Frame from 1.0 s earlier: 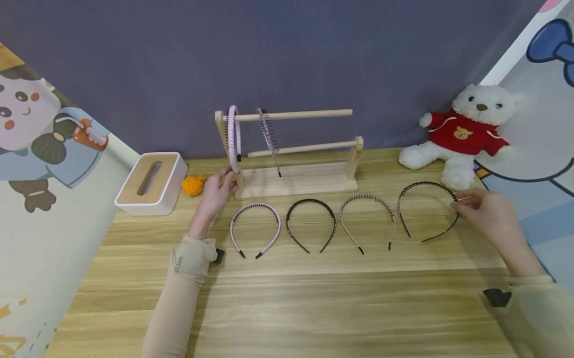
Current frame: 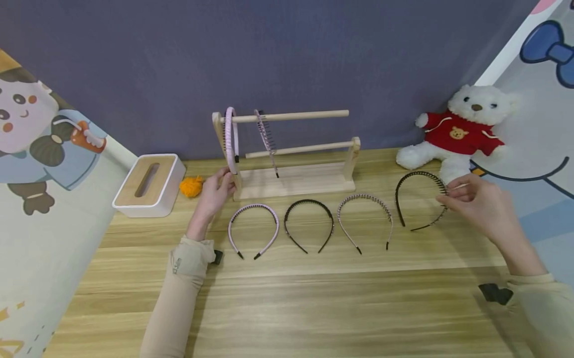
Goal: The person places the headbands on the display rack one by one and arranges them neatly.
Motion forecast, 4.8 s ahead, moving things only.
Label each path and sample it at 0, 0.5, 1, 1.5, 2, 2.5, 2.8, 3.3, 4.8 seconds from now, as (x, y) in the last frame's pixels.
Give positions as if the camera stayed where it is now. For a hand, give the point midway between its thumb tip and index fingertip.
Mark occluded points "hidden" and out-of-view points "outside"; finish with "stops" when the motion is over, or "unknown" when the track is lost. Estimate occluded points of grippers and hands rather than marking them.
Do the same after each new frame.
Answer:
black headband with silver rhinestones: (422, 197) (418, 193) (416, 183) (409, 173) (406, 165) (403, 157) (399, 152) (395, 146) (372, 123)
right hand: (449, 196) (446, 193) (444, 182) (439, 173) (436, 166) (432, 157) (427, 152) (426, 145) (395, 121)

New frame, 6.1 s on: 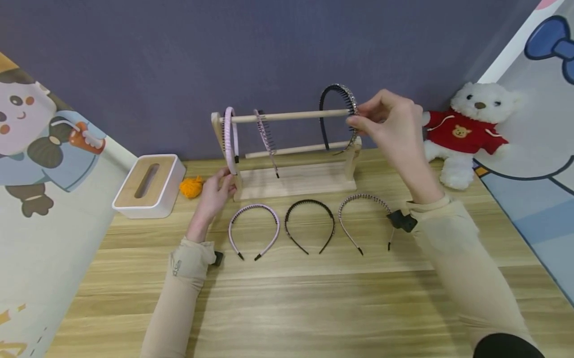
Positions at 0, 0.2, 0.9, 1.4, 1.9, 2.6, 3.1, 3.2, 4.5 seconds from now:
black headband with silver rhinestones: (339, 116) (329, 116) (305, 114) (292, 114) (285, 119) (281, 129) (279, 131) stops
right hand: (357, 114) (347, 115) (319, 114) (303, 116) (295, 122) (287, 133) (286, 133) (287, 133) (333, 146)

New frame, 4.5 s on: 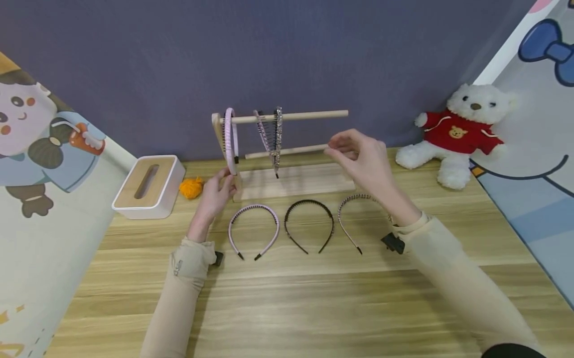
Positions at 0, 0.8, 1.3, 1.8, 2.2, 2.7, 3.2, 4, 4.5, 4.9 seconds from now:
mauve beaded toothed headband: (362, 218) (362, 218) (362, 218) (365, 218) (366, 218) (366, 218) (366, 218) (367, 213) (370, 205) (370, 201)
right hand: (332, 146) (369, 167) (382, 189) (383, 199) (384, 202) (384, 204) (385, 205) (389, 198) (394, 191) (396, 188)

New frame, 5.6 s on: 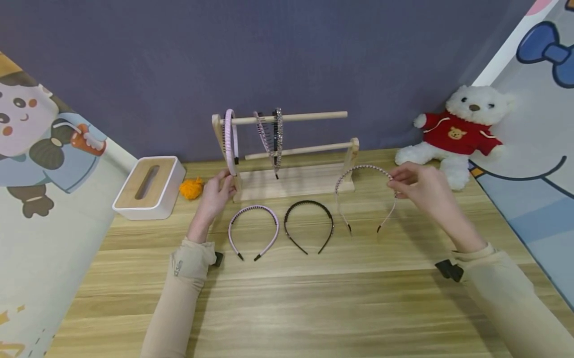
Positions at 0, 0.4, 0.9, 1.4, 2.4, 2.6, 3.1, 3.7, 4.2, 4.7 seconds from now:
mauve beaded toothed headband: (366, 193) (366, 188) (365, 177) (367, 166) (370, 136) (367, 131) (357, 121) (336, 116) (317, 118) (299, 129)
right hand: (393, 182) (395, 177) (395, 167) (395, 162) (396, 140) (393, 136) (382, 127) (356, 122) (336, 125) (314, 135)

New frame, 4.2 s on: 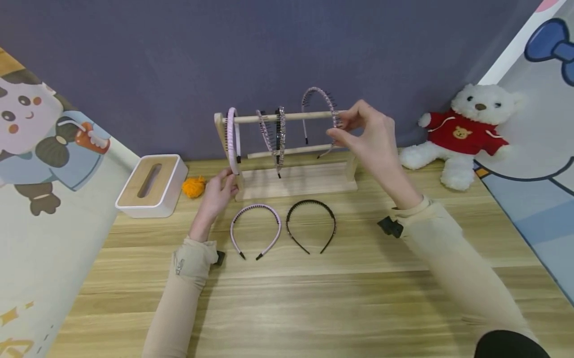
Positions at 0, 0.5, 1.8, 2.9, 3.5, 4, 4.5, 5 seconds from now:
mauve beaded toothed headband: (320, 117) (302, 128) (296, 135) stops
black headband with pink rhinestones: (311, 224) (311, 224) (311, 224) (311, 224) (311, 224) (311, 223) (315, 221) (319, 212)
right hand: (338, 124) (316, 134) (306, 140) (326, 172) (327, 203) (328, 209) (333, 206) (339, 198)

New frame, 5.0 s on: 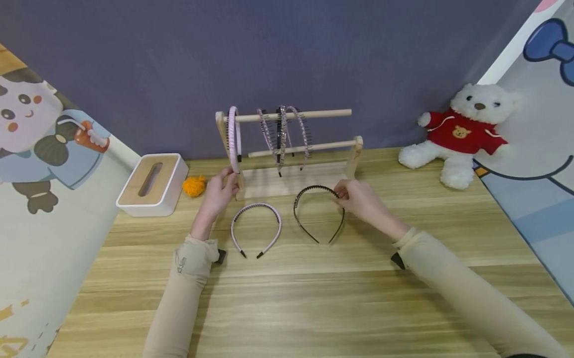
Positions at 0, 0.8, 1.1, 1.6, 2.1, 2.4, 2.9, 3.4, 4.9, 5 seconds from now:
black headband with pink rhinestones: (319, 211) (335, 195) (344, 184) (354, 167) (359, 157) (363, 151) (368, 133) (367, 125) (332, 112) (330, 112)
right hand: (340, 197) (357, 179) (368, 168) (381, 154) (386, 148) (390, 144) (393, 133) (390, 126) (348, 114) (346, 114)

